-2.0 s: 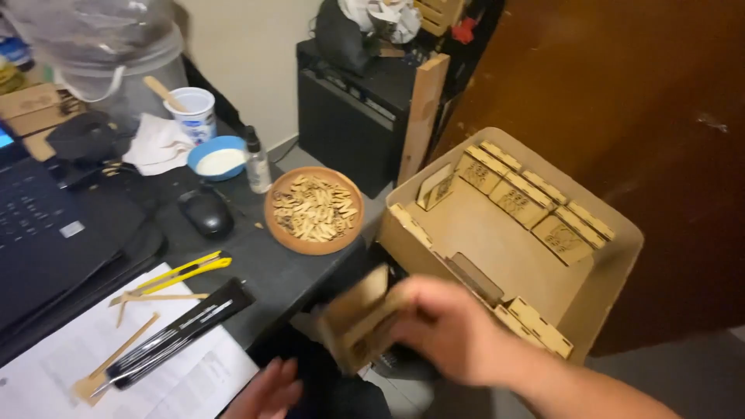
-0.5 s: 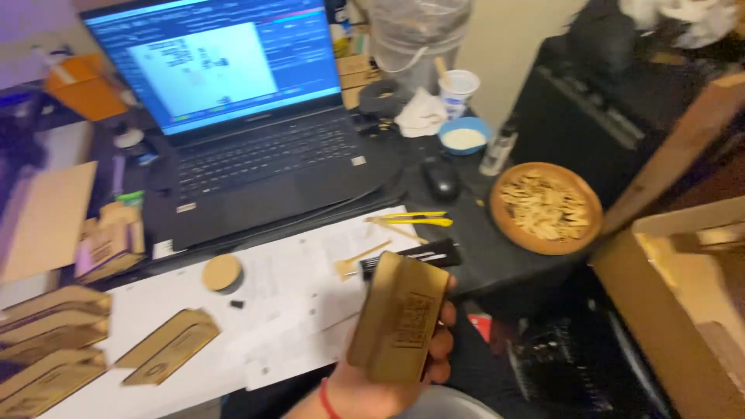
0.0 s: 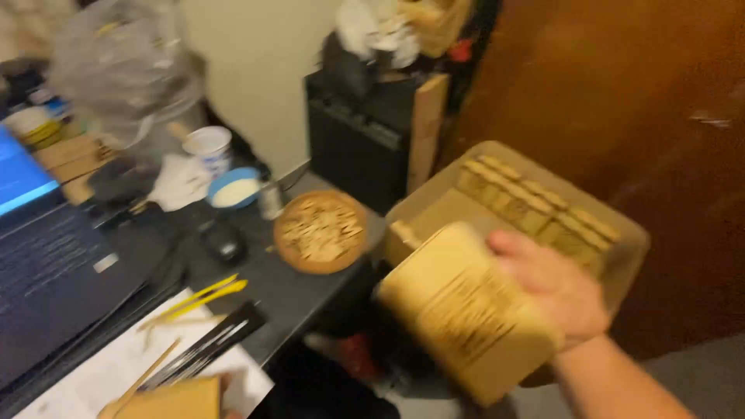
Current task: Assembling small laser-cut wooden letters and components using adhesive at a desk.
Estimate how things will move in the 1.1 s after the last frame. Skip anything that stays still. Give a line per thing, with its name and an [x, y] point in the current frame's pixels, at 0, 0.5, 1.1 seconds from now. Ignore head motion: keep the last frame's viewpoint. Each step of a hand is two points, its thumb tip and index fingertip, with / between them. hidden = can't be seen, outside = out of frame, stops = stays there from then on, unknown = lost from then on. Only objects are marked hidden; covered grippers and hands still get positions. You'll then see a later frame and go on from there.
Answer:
engraved wooden KM 656 stand: [212, 417] [224, 409] outside
engraved wooden KM 656 stand with QR code: [469, 312] [386, 306] outside
right hand: [477, 330]/[479, 292] [434, 311]/[405, 278] [405, 365]/[316, 378]

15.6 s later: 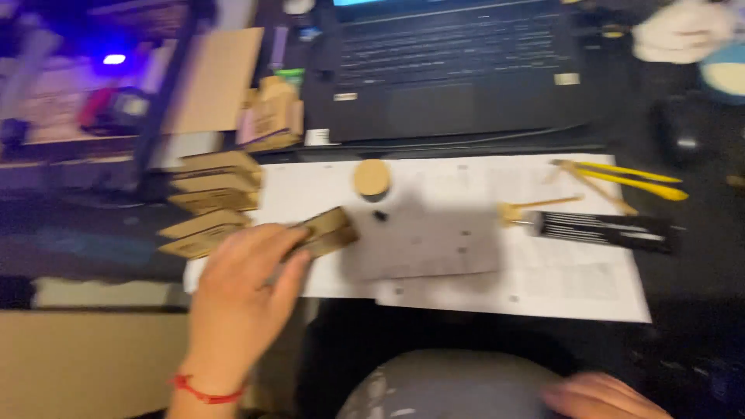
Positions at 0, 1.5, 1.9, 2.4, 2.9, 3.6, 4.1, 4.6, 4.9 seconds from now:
small black glue cap: [380, 215] [486, 216] [489, 217] [459, 211] [450, 218] [442, 230] stops
black glue tube: [600, 229] [573, 221] [569, 223] [562, 223] stops
left hand: [304, 257]/[304, 238] [481, 218]/[483, 214] [488, 222]/[492, 214] [442, 224]/[445, 227] [438, 223]/[433, 236] [285, 279]/[287, 277] [280, 267]/[280, 261] [240, 154]/[243, 93] [264, 148]/[275, 88]
right hand: outside/[551, 397] [573, 248]/[573, 225] [570, 247]/[573, 225] [574, 259]/[573, 227] [571, 258]/[574, 226] [579, 254]/[582, 226] [579, 255]/[579, 228] [572, 255]/[577, 226] [570, 255]/[576, 228]

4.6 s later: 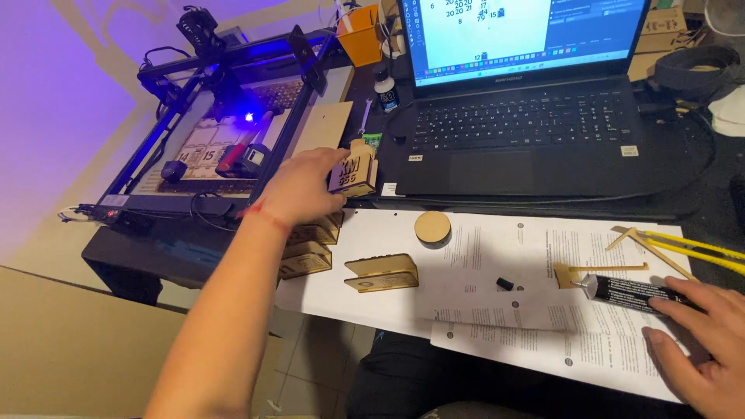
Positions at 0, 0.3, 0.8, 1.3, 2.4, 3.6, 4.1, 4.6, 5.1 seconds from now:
wooden KM 656 box holder: [354, 171] [362, 169] [358, 168] [341, 142] [374, 167] [356, 174] stops
small black glue cap: [504, 284] [504, 284] [504, 284] [504, 284] [504, 284] [509, 282] [545, 266] [533, 263] [524, 281]
left hand: [339, 201]/[348, 156] [356, 197]/[370, 152] [352, 198]/[357, 137] [336, 157]/[344, 116] [372, 189]/[382, 153] [499, 279]/[491, 278] [535, 268]/[530, 269] [527, 261]/[523, 264] [572, 349]/[579, 336]
right hand: [649, 332]/[655, 302] [647, 332]/[653, 303] [647, 332]/[653, 301] [646, 333]/[654, 301] [646, 328]/[650, 302] [646, 320]/[645, 297] [658, 313]/[645, 294] [644, 317]/[645, 282] [659, 279]/[644, 268]

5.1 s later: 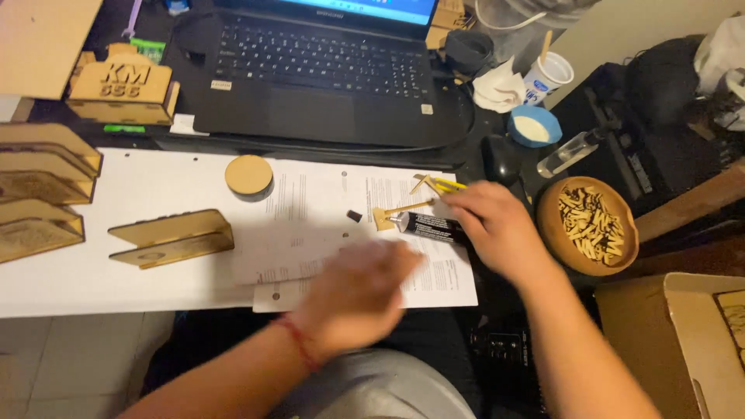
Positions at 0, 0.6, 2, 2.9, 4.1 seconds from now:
thin wooden stick: [411, 206] [401, 206] [393, 210] [391, 209] [401, 188]
left hand: [393, 282]/[398, 269] [431, 290]/[430, 245] [425, 288]/[428, 250] [423, 285]/[429, 245] [425, 290]/[427, 252]
right hand: [449, 213]/[440, 205] [411, 204]/[409, 204] [397, 197]/[391, 202] [395, 197]/[391, 197] [409, 183]/[397, 186]

